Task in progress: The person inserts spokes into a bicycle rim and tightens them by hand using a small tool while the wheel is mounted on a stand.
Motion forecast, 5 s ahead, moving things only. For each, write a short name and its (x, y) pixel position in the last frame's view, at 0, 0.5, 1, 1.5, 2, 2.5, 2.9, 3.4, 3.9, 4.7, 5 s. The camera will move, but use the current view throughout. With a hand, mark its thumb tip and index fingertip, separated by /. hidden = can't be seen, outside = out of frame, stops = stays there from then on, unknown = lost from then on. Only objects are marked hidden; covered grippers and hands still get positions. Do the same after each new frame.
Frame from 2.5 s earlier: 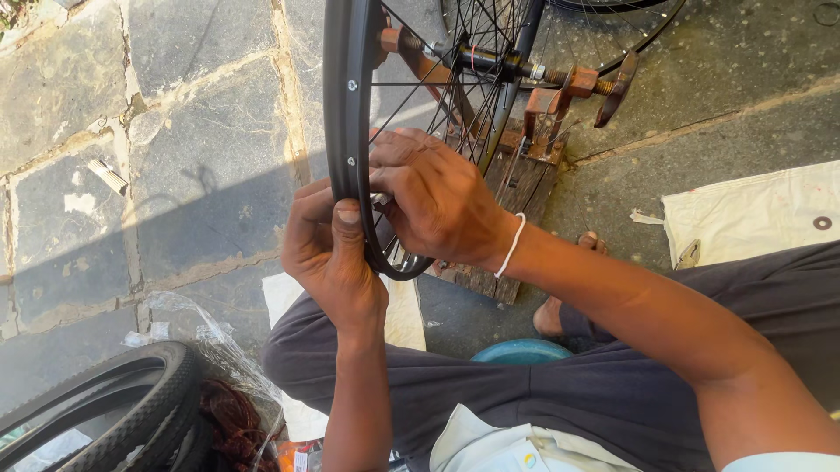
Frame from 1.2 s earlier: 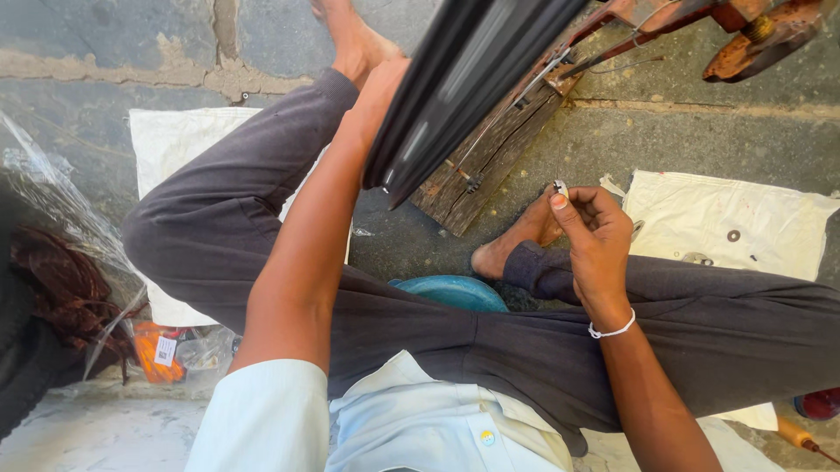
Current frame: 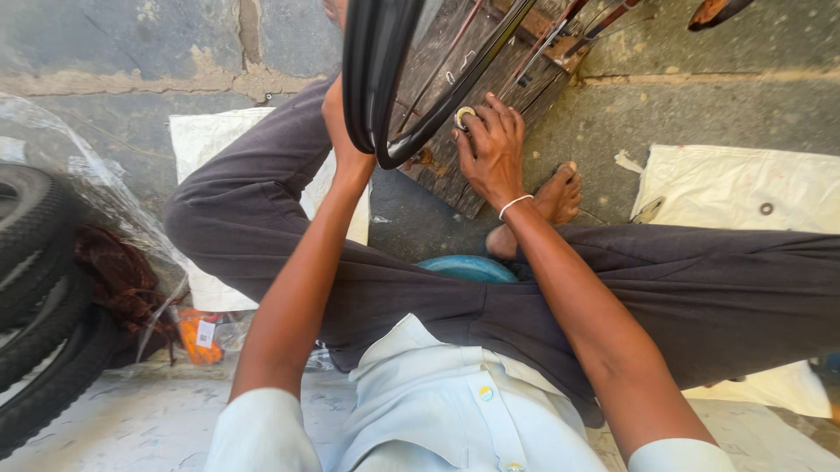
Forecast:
black spoked bicycle wheel: (420, 59) (355, 40) (331, 43) (332, 40) (338, 36) (388, 30) (459, 33) (335, 34) (372, 24) outside outside
small round metal spoke wrench: (465, 118) (453, 123) (448, 127) (447, 125) (447, 123) (449, 121) (450, 122) (448, 121) (455, 117) outside outside
left hand: (375, 75)/(374, 72) (381, 187)/(387, 186) (373, 187)/(379, 188) (401, 179)/(370, 146) (396, 169)/(379, 145) (210, 118)/(239, 107) outside (406, 160)/(385, 134) (368, 165)/(351, 137) outside outside
right hand: (455, 129)/(463, 111) (446, 138)/(453, 125) (440, 140)/(447, 129) (439, 138)/(445, 125) (439, 137)/(446, 127) (442, 136)/(449, 125) (441, 134)/(448, 121) (439, 134)/(447, 124) (442, 129)/(456, 116) (369, 13)/outside outside

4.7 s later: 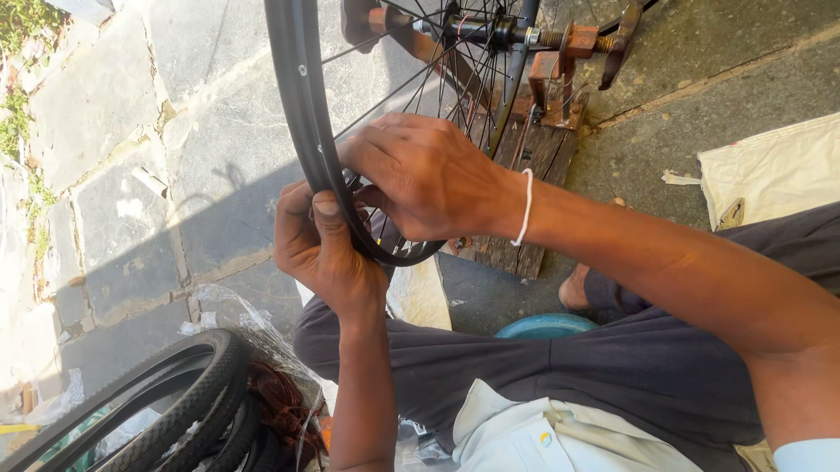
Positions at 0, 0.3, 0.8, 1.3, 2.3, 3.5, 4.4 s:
black spoked bicycle wheel: (400, 92) (397, 92) (393, 107) (399, 86) (399, 90) (400, 168) (394, 169)
small round metal spoke wrench: (350, 180) (352, 186) (367, 83) (354, 172) (352, 132) (489, 197) (488, 199)
left hand: (324, 195)/(337, 189) (321, 199)/(340, 192) (271, 213)/(290, 161) (322, 201)/(335, 183) (309, 136)/(296, 114) (445, 246)/(450, 251) (446, 248)/(433, 231)
right hand: (357, 193)/(342, 166) (347, 183)/(351, 169) (376, 114)/(383, 102) (361, 200)/(341, 149) (353, 156)/(356, 125) (487, 210)/(489, 199) (488, 212)/(489, 200)

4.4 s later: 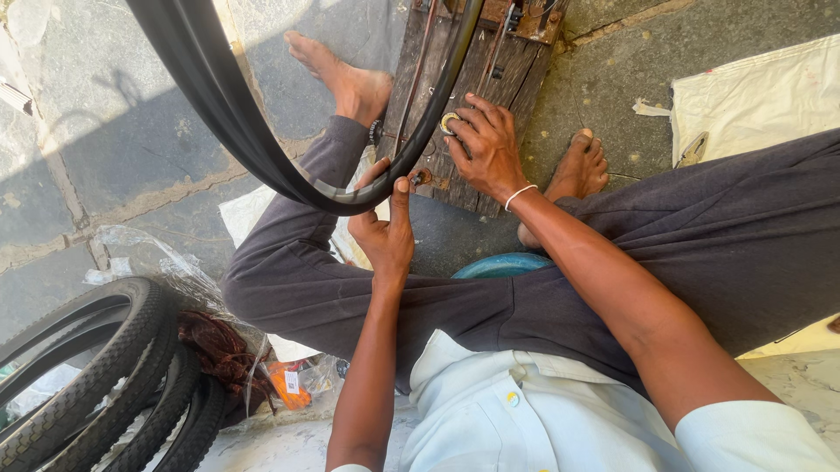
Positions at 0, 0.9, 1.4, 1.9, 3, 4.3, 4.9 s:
black spoked bicycle wheel: (335, 79) (330, 89) (328, 78) (324, 78) outside (355, 53) (347, 72)
small round metal spoke wrench: (450, 123) (450, 122) (451, 123) (449, 124) hidden (493, 55) (450, 118)
left hand: (403, 182)/(386, 162) (178, 94)/(97, 31) (386, 186)/(364, 176) (386, 187)/(368, 176) (303, 125)/(238, 51) (338, 174)/(353, 161) (404, 176)/(412, 175)
right hand: (450, 140)/(451, 124) (447, 138)/(450, 123) (448, 138)/(449, 122) (448, 140)/(450, 126) (307, 76)/(239, 2) (481, 73)/(492, 66) (449, 136)/(451, 121)

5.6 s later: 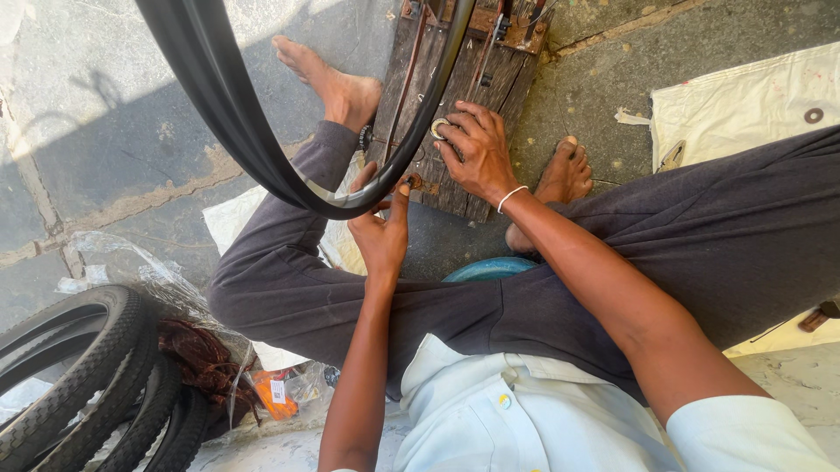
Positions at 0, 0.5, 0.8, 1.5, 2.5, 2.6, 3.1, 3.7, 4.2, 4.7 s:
black spoked bicycle wheel: (328, 79) (328, 79) (324, 80) (336, 48) outside outside (332, 32) (412, 49) (477, 20) (477, 20)
small round metal spoke wrench: (441, 128) (441, 128) (440, 129) (375, 167) hidden hidden (482, 48) (540, 127) (518, 138) (456, 180)
left hand: (403, 184)/(376, 164) (395, 183)/(379, 164) (399, 181)/(382, 163) (356, 220)/(299, 184) (305, 122)/(238, 36) (301, 113)/(224, 14) (270, 192)/(303, 147) (377, 57)/(374, 53) (410, 90)/(405, 73) (419, 87)/(408, 75)
right hand: (440, 144)/(441, 130) (439, 145)/(442, 131) (438, 144)/(441, 130) (394, 188)/(381, 165) (297, 83)/(275, 21) (296, 87)/(279, 19) (486, 81)/(501, 57) (537, 134)/(543, 131) (517, 149)/(522, 143) (457, 194)/(461, 186)

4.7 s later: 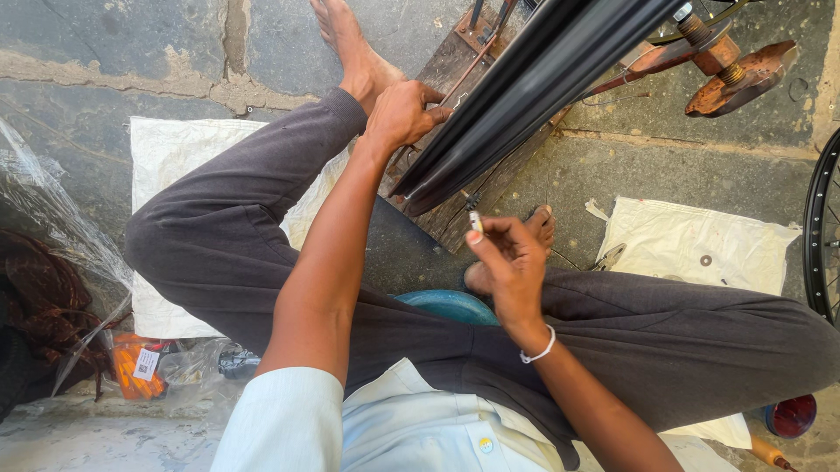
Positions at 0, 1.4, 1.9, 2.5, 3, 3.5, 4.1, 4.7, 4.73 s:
black spoked bicycle wheel: (532, 85) (504, 82) (489, 76) (476, 83) (447, 87) (446, 88) (461, 59) outside outside
small round metal spoke wrench: (475, 222) (430, 212) (449, 241) (426, 242) (425, 208) (420, 239) (453, 166) (512, 80) (516, 78)
left hand: (451, 114)/(441, 97) (450, 106)/(437, 102) outside (442, 59)/outside (443, 106)/(392, 47) (439, 103)/(412, 69) (326, 129)/(360, 101) (465, 92)/(456, 80) (465, 90)/(456, 79)
right hand: (472, 235)/(476, 228) (407, 199)/(423, 187) (399, 220)/(452, 244) (402, 221)/(436, 242) (413, 205)/(431, 207) (398, 237)/(426, 243) (447, 201)/(458, 159) (472, 151)/(484, 46) (474, 148)/(492, 41)

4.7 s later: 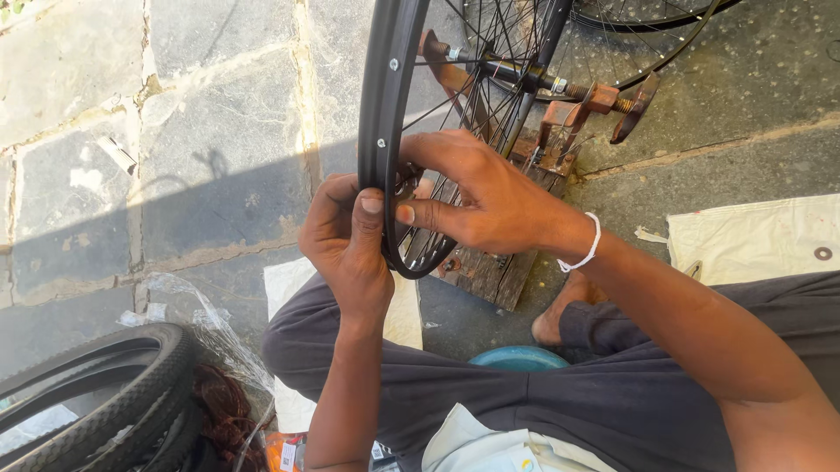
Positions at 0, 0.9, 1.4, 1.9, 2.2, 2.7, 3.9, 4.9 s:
black spoked bicycle wheel: (459, 98) (445, 118) (416, 173) (398, 182) (384, 189) (376, 189) (391, 182) (400, 187)
small round metal spoke wrench: (408, 177) (460, 75) (494, 227) (486, 224) stops
left hand: (372, 195)/(380, 188) (365, 151)/(356, 112) (386, 251)/(391, 249) (433, 260)/(433, 258) (432, 260)/(432, 259) (431, 260)/(431, 258) (422, 264)/(407, 256) (448, 263)/(435, 247)
right hand: (400, 222)/(385, 165) (460, 97)/(473, 92) (489, 239)/(493, 225) (480, 236)/(482, 225) stops

